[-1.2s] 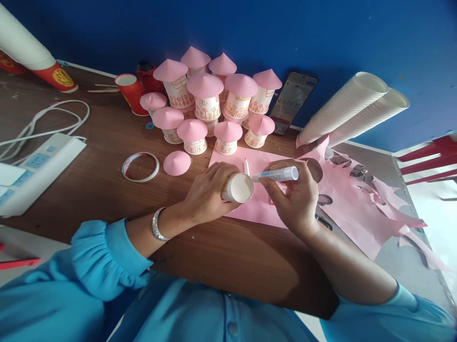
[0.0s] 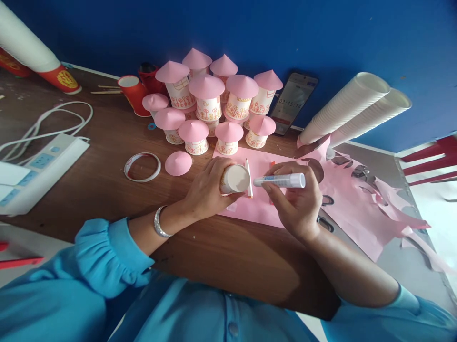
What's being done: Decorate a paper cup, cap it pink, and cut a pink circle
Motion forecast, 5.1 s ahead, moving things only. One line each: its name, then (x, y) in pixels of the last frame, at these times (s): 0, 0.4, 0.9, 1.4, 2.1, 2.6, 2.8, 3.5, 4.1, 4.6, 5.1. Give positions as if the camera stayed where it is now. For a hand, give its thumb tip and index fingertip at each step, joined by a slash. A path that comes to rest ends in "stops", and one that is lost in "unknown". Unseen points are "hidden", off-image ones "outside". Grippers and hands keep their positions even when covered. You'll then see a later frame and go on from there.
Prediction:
small white decorated paper cup: (235, 180) (233, 178) (234, 179) (236, 181) (238, 184) (238, 183) (238, 183) (243, 187) stops
white and blue glue tube: (281, 181) (267, 185) (270, 191) (270, 189) (265, 205) (265, 209) (260, 214) stops
left hand: (246, 191)/(238, 170) (239, 186)/(236, 169) (240, 188)/(237, 169) (244, 193)/(238, 171) (242, 192)/(242, 173) (239, 191)/(242, 174) (240, 190)/(242, 174) (241, 189)/(244, 176) stops
right hand: (260, 183)/(272, 177) (254, 187)/(262, 182) (254, 192)/(262, 188) (256, 193)/(263, 186) (252, 205)/(257, 200) (252, 208)/(256, 203) (249, 212)/(250, 207) (251, 211)/(249, 205) (253, 211)/(246, 207) stops

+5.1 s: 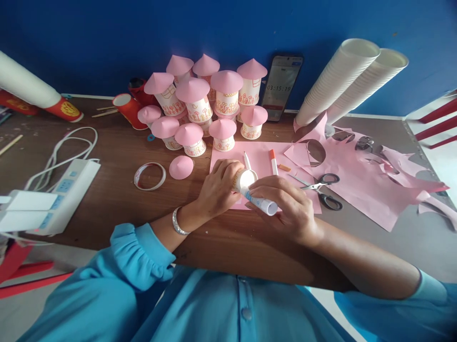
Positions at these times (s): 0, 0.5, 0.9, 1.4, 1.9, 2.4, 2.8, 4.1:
small white decorated paper cup: (246, 181) (247, 181) (245, 180) (243, 178) (237, 170) (234, 169) (235, 169) (238, 172)
white and blue glue tube: (261, 202) (256, 207) (260, 201) (261, 201) (267, 172) (270, 168) (273, 164) (267, 181)
left hand: (240, 184)/(244, 169) (242, 182)/(245, 169) (243, 183)/(245, 171) (240, 183)/(243, 169) (251, 185)/(238, 161) (239, 179)/(220, 148) (242, 196)/(239, 191) (241, 181)/(237, 160)
right hand: (256, 199)/(247, 197) (254, 202)/(243, 200) (254, 197)/(247, 193) (255, 197)/(249, 195) (261, 177)/(269, 170) (272, 166)/(272, 163) (277, 161)/(275, 162) (260, 184)/(260, 179)

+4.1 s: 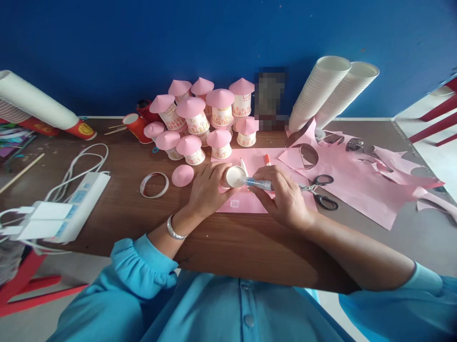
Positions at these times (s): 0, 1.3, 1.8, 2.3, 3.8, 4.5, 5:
small white decorated paper cup: (235, 177) (232, 176) (230, 175) (231, 176) (242, 185) (241, 184) (232, 172)
white and blue glue tube: (259, 183) (259, 189) (256, 190) (253, 196) (252, 199) (248, 208) (257, 171)
left hand: (238, 185)/(233, 166) (231, 180)/(227, 163) (234, 181)/(226, 164) (233, 181)/(226, 164) (237, 189)/(239, 170) (236, 187)/(237, 169) (236, 184)/(221, 155)
right hand: (253, 187)/(253, 182) (253, 190)/(252, 186) (252, 190)/(253, 186) (249, 197)/(249, 191) (250, 201)/(243, 195) (248, 206)/(243, 205) (260, 174)/(263, 170)

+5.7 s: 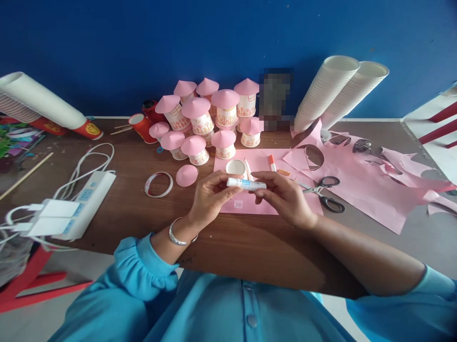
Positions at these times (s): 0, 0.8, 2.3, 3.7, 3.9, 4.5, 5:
white and blue glue tube: (246, 184) (245, 185) (260, 171) (249, 189) (249, 190) (291, 149) (290, 149)
small clear glue cap: (239, 204) (239, 204) hidden (233, 191) (233, 191) hidden hidden
left hand: (244, 190)/(243, 180) (240, 190)/(239, 180) (242, 200)/(244, 193) (241, 197)/(234, 190) (240, 198)/(235, 191) (236, 176)/(224, 155) (240, 179)/(234, 156)
right hand: (255, 190)/(250, 180) (253, 192)/(253, 187) (272, 170)/(268, 172) (257, 191)/(255, 187) (255, 191)/(254, 189) (297, 154)/(297, 150) (296, 153)/(292, 142)

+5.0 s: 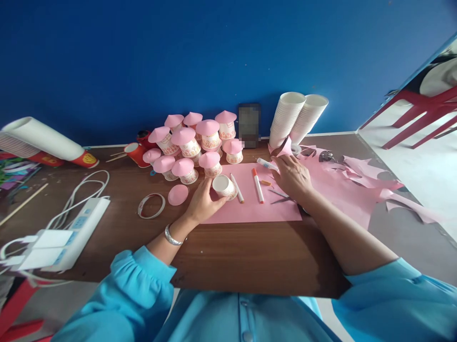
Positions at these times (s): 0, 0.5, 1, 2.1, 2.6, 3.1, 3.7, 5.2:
pink paper cone: (178, 195) (178, 195) (178, 195) (179, 194) (182, 196) (182, 200) (214, 216) (222, 184)
left hand: (227, 194)/(220, 174) (224, 196)/(219, 180) (226, 196)/(220, 180) (183, 198)/(178, 182) (176, 203)/(177, 189) (183, 203)/(184, 191) (204, 222)/(217, 207) (214, 182)/(210, 188)
right hand: (274, 167)/(270, 158) (260, 141)/(247, 133) (259, 143)/(249, 131) (249, 195)/(244, 190) (244, 201)/(240, 199) (235, 216)/(225, 211) (213, 224)/(221, 228) (228, 181)/(237, 196)

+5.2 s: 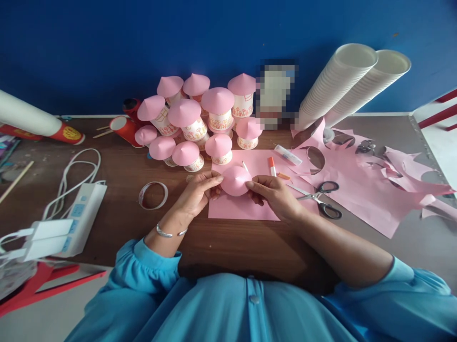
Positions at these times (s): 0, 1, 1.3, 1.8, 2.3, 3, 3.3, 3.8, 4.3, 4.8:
left hand: (225, 178)/(220, 183) (225, 178)/(220, 182) (221, 173)/(220, 174) (231, 195)/(234, 169) (236, 196)/(233, 175) (237, 197)/(234, 178) (234, 197)/(234, 173) (227, 173)/(224, 181) (232, 176)/(226, 182) (232, 177)/(224, 186)
right hand: (244, 182)/(252, 195) (247, 172)/(254, 190) (253, 170)/(255, 177) (233, 195)/(232, 164) (231, 198)/(228, 173) (232, 195)/(226, 175) (231, 199)/(228, 170) (231, 197)/(227, 171) stops

